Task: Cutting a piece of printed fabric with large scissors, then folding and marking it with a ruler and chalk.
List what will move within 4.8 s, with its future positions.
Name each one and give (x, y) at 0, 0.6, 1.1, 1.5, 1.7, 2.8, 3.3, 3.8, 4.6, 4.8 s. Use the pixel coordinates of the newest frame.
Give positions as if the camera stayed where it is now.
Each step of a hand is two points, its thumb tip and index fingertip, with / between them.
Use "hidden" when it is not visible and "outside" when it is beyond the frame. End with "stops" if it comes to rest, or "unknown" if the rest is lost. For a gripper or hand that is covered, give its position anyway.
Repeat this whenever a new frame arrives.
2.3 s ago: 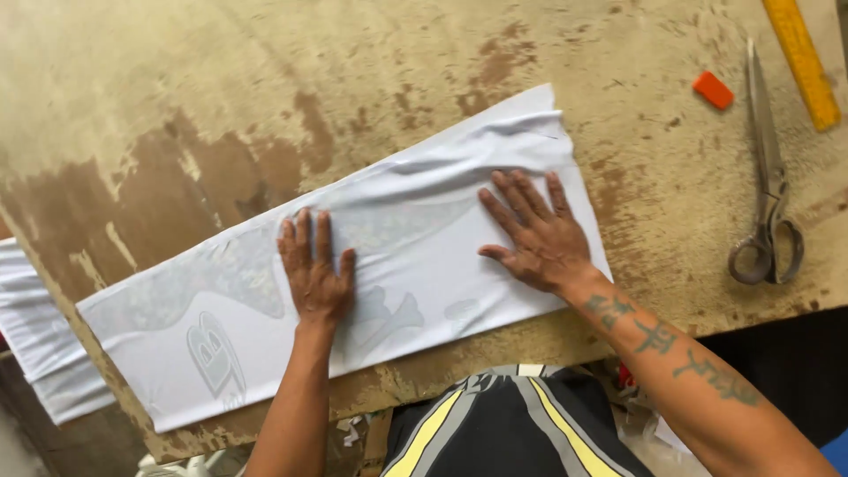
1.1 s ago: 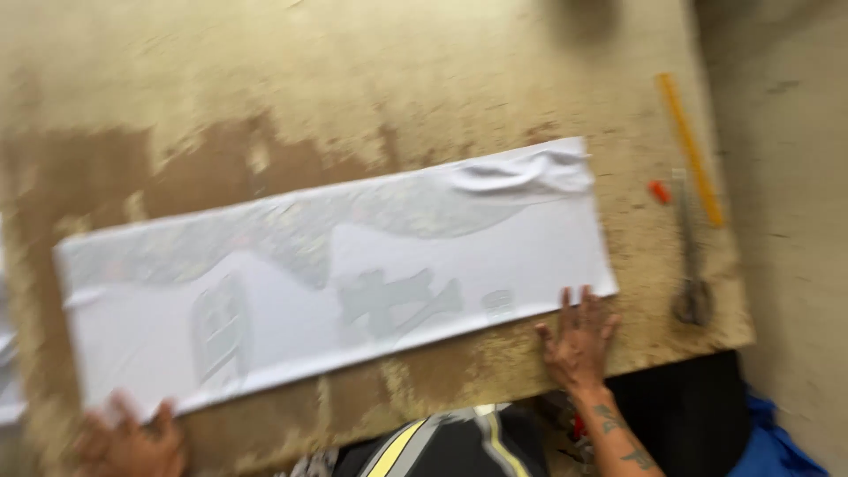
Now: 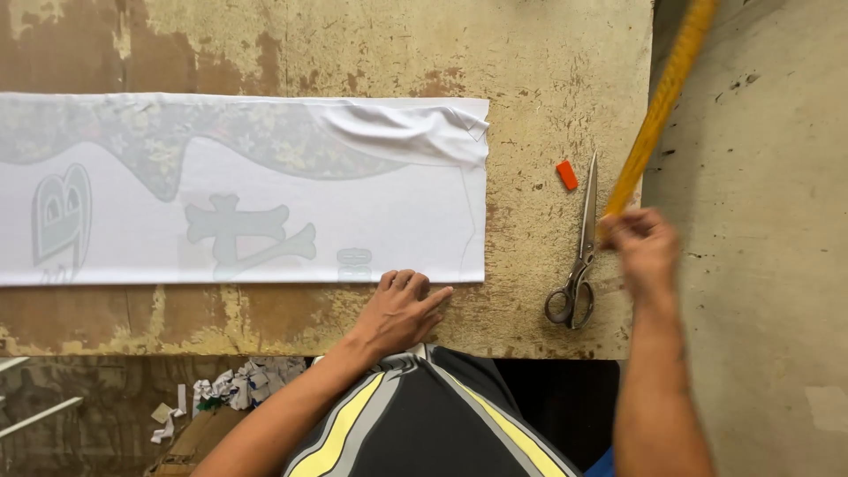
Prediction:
yellow ruler: (661, 103) (450, 232) (443, 230) (441, 231) (439, 228) (448, 215) (454, 229) stops
red-orange tailor's chalk: (567, 175) (567, 175) (551, 180) (458, 167) (454, 162) hidden (547, 242) (551, 235) (572, 231) (578, 229)
left hand: (438, 317)/(449, 292) (448, 275)/(454, 228) (446, 277)/(449, 229) (445, 277)/(448, 229) (444, 275)/(447, 227) (480, 242)/(482, 214) (456, 281)/(460, 252) (460, 274)/(464, 243) (463, 276)/(463, 244) (461, 276)/(459, 248)
right hand: (602, 214)/(615, 217) (540, 205)/(554, 197) (552, 180)/(553, 180) (458, 165)/(460, 169) (451, 160)/(454, 165) (503, 253)/(502, 226) (518, 256)/(517, 242) (521, 247)/(521, 232) (473, 229)/(460, 222) (453, 231)/(442, 233)

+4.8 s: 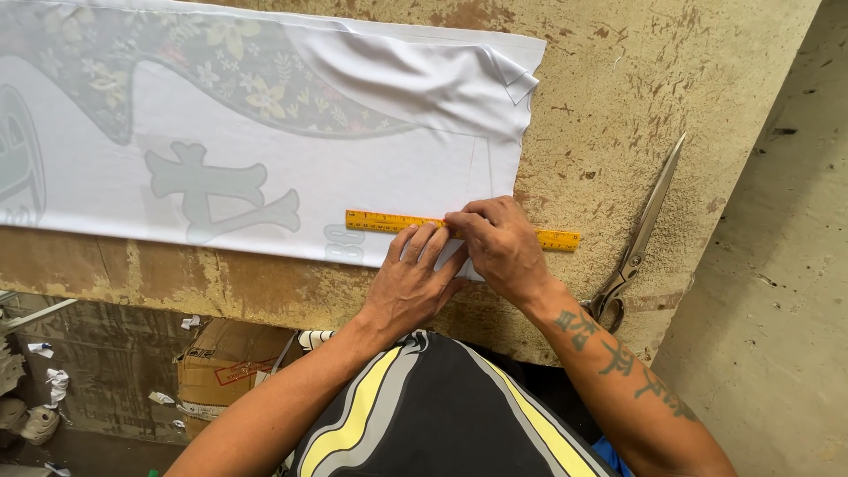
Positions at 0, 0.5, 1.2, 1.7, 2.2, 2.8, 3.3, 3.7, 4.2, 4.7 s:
yellow ruler: (461, 231) (466, 239) (451, 239) (487, 264) stops
red-orange tailor's chalk: (624, 242) (643, 242) hidden hidden hidden (533, 238) (508, 180) (480, 166) (494, 232) (523, 208)
left hand: (465, 277)/(468, 244) (473, 290)/(477, 250) (455, 303)/(464, 285) (479, 247)/(469, 198) stops
right hand: (463, 222)/(449, 223) (636, 248)/(636, 221) (509, 278)/(519, 256) (493, 319)/(514, 312) (488, 318)/(510, 313) (530, 250)/(540, 223) (509, 185)/(514, 172) (485, 168)/(484, 162) (497, 236)/(498, 243) (526, 215)/(531, 209)

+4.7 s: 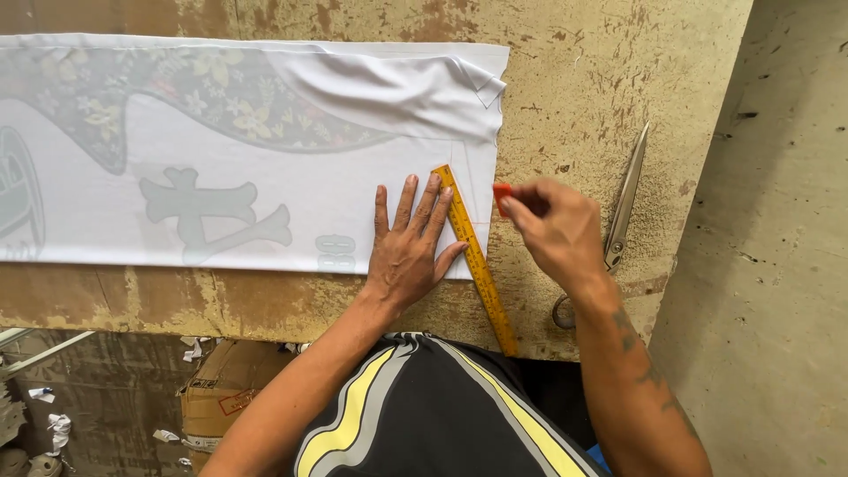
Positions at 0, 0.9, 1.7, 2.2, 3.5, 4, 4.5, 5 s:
yellow ruler: (474, 260) (476, 259) (474, 260) (473, 261) (476, 261) (478, 260) (473, 266) (440, 261)
red-orange tailor's chalk: (502, 197) (453, 156) (510, 254) (452, 158) (465, 169) (473, 164) hidden hidden
left hand: (467, 244)/(452, 190) (467, 242)/(452, 187) (469, 243)/(450, 189) (468, 241)/(451, 187) (470, 240)/(452, 189) (471, 240)/(453, 188) (463, 253)/(451, 195) (444, 240)/(442, 186)
right hand: (505, 204)/(510, 198) (459, 161)/(460, 158) (511, 265)/(515, 261) (466, 167)/(460, 162) (477, 179)/(474, 173) (486, 170)/(483, 171) (483, 329)/(505, 320) (427, 323)/(446, 322)

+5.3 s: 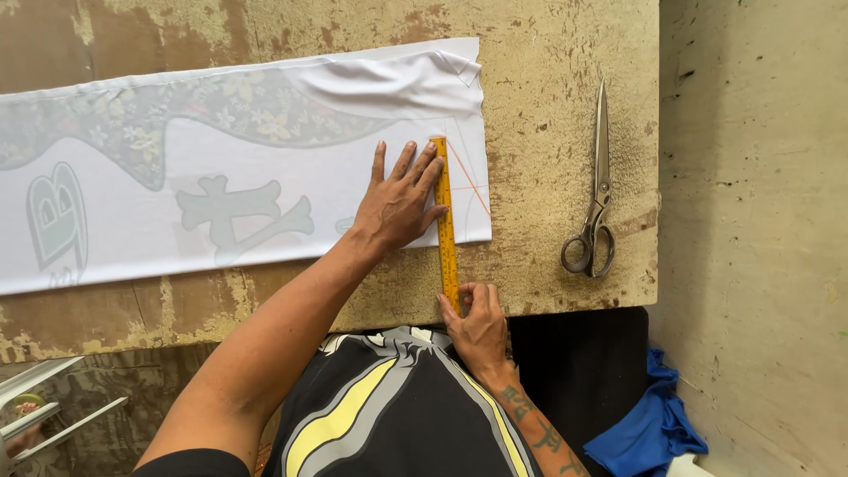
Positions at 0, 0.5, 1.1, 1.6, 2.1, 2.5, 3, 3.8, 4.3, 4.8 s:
yellow ruler: (445, 231) (444, 236) (366, 251) (304, 250) (295, 252) (289, 252) (289, 251) (294, 251) (362, 223) (385, 147)
red-orange tailor's chalk: hidden hidden hidden hidden hidden (401, 291) (293, 151) (350, 218) hidden hidden
left hand: (449, 207)/(441, 159) (446, 207)/(440, 161) (364, 232)/(353, 173) (300, 231)/(288, 174) (293, 227)/(282, 174) (289, 227)/(278, 174) (288, 226)/(278, 173) (294, 226)/(279, 175) (323, 214)/(283, 173) (334, 194)/(304, 155)
right hand: (440, 298)/(462, 294) (455, 327)/(455, 330) (382, 350)/(383, 349) (324, 347)/(329, 343) (360, 335)/(359, 349) (396, 254)/(401, 257) (297, 154)/(283, 143) (349, 201)/(343, 210) (430, 281)/(442, 271) (477, 143)/(474, 122)

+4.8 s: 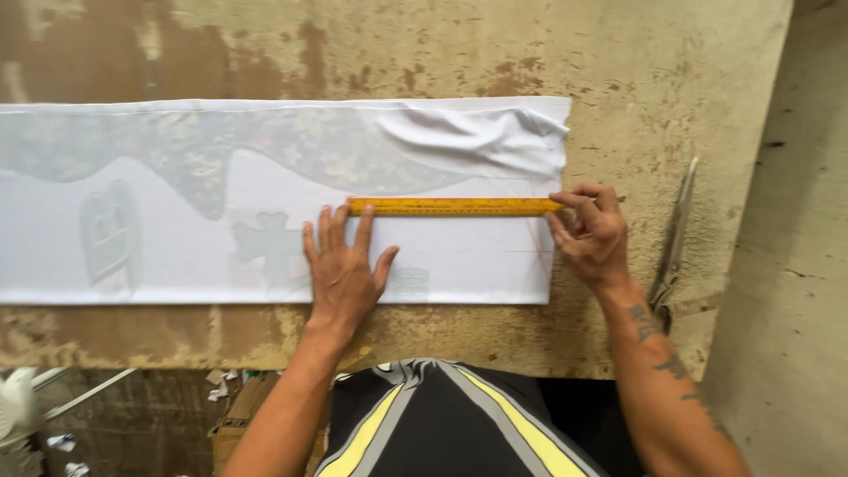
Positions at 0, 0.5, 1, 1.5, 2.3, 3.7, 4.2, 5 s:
red-orange tailor's chalk: hidden hidden hidden hidden hidden (369, 188) (351, 191) (703, 201)
left hand: (395, 248)/(370, 207) (399, 252)/(382, 210) (399, 252)/(380, 209) (397, 255)/(375, 210) (425, 258)/(405, 209) (437, 267)/(406, 219) (433, 267)/(403, 220) (433, 269)/(406, 211)
right hand: (551, 213)/(553, 194) (551, 218)/(554, 211) (546, 216)/(550, 207) (545, 217)/(550, 209) (545, 213)/(549, 211) (369, 196)/(356, 167) (361, 195)/(351, 187) (709, 206)/(700, 183)

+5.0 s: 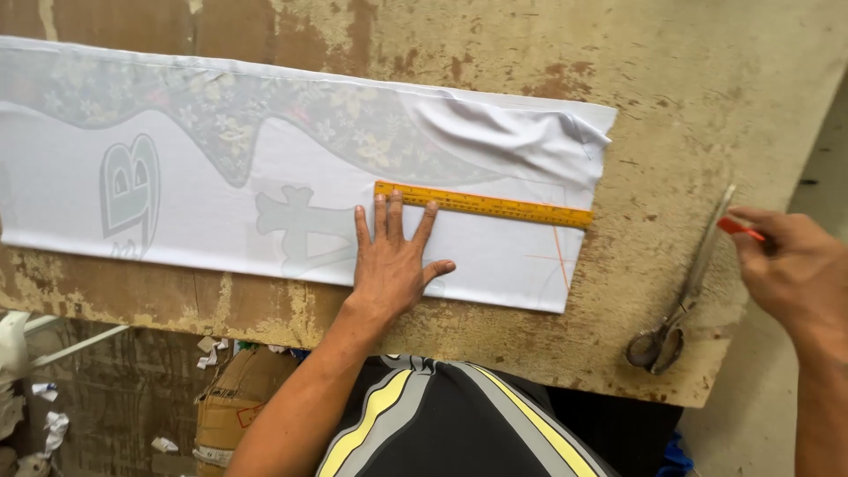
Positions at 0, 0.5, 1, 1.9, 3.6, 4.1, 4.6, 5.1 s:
yellow ruler: (482, 205) (521, 229) (365, 189) (354, 159) outside stops
red-orange tailor's chalk: (737, 228) (555, 259) (397, 285) (404, 173) (491, 388) (571, 195) (454, 180) (463, 183)
left hand: (453, 263)/(434, 200) (452, 309)/(451, 260) (346, 224)/(342, 179) (355, 194)/(367, 136) unknown
right hand: (743, 233)/(736, 209) (595, 265)/(605, 251) (364, 272)/(376, 275) (404, 173)/(404, 170) (497, 386)/(496, 390) (569, 200)/(571, 191) (461, 181)/(464, 173) (467, 185)/(471, 178)

